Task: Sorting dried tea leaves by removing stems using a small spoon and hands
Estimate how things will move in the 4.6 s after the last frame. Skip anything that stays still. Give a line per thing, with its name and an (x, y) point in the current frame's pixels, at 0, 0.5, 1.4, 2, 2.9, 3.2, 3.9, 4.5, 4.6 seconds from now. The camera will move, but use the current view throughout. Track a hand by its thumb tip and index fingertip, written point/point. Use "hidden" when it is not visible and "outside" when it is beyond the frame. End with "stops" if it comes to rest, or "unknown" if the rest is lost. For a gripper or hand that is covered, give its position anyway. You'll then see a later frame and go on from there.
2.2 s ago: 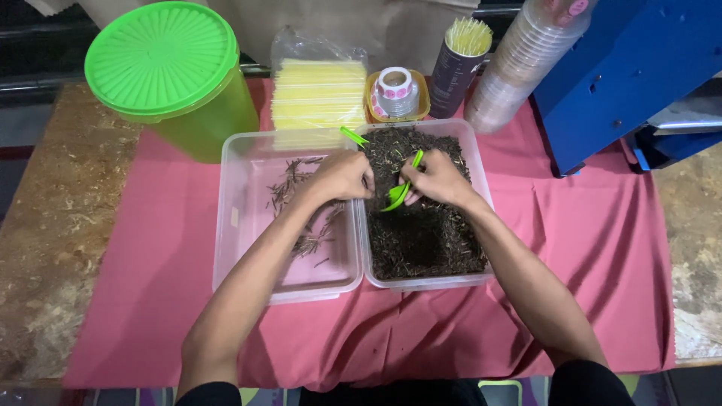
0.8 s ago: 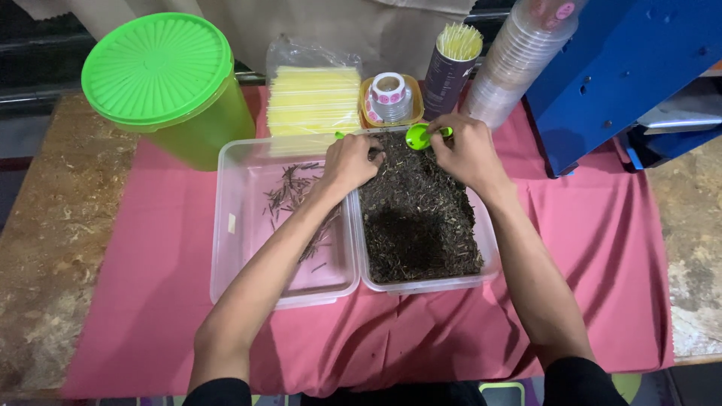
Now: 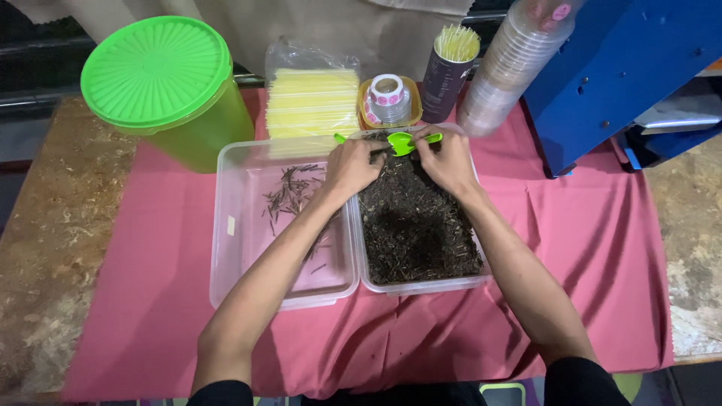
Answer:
small green plastic spoon: (408, 142) (407, 138) (409, 137) (413, 134) (418, 142) (446, 135) (456, 152) (459, 148) (460, 147)
left hand: (388, 160)/(392, 152) (383, 149)/(384, 147) (386, 152)/(389, 147) (367, 159)/(372, 153) (310, 177)/(315, 177) (370, 176)/(374, 172) (394, 178)/(398, 161) stops
right hand: (420, 138)/(414, 136) (423, 139)/(414, 139) (426, 139)/(416, 139) (421, 149)/(410, 146) (432, 147)/(421, 144) (456, 135)/(449, 127) (456, 157)/(447, 151) (451, 151)/(454, 150) (451, 146)/(450, 145)

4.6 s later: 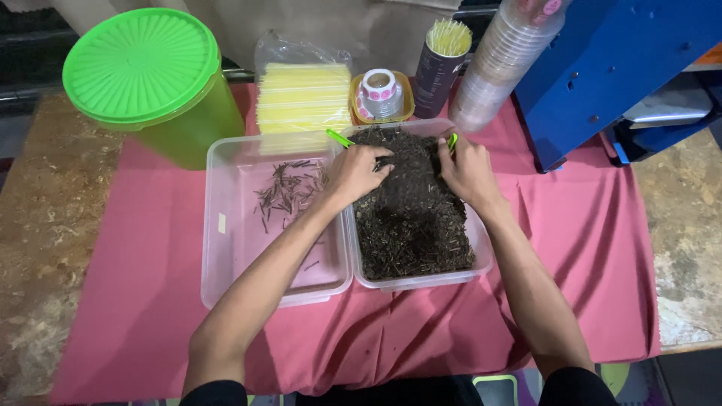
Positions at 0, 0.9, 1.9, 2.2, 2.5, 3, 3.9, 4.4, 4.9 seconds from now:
small green plastic spoon: (451, 143) (408, 127) (407, 130) (410, 124) (407, 126) (417, 125) (412, 137) (409, 137) (403, 141)
left hand: (388, 176)/(392, 164) (370, 153)/(375, 144) (373, 155)/(379, 139) (374, 154)/(375, 142) (372, 156)/(377, 142) (374, 157)/(382, 143) (373, 156)/(381, 142) (377, 154)/(382, 140) (377, 151)/(377, 137)
right hand: (442, 143)/(441, 142) (410, 107)/(409, 106) (417, 116)/(409, 117) (425, 109)/(417, 108) (416, 116)/(407, 112) (426, 115)/(418, 113) (423, 117)/(415, 113) (423, 117)/(415, 113) (414, 120)/(406, 119)

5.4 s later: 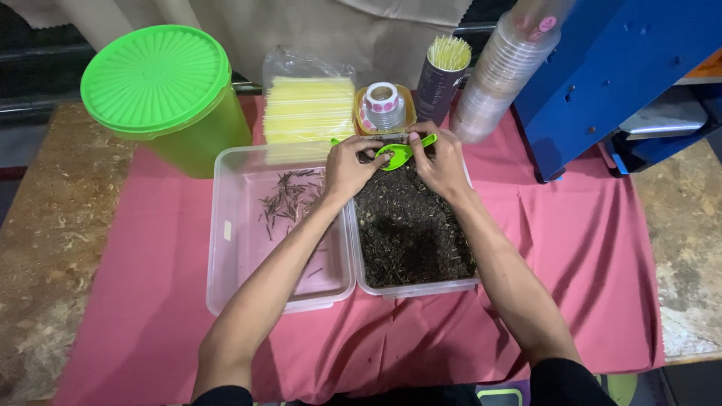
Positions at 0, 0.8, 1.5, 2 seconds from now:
small green plastic spoon: (403, 152) (407, 150) (412, 160) (417, 156)
right hand: (412, 134)/(406, 131) (417, 131)/(408, 128) (414, 135)/(410, 125) (428, 135)/(446, 107)

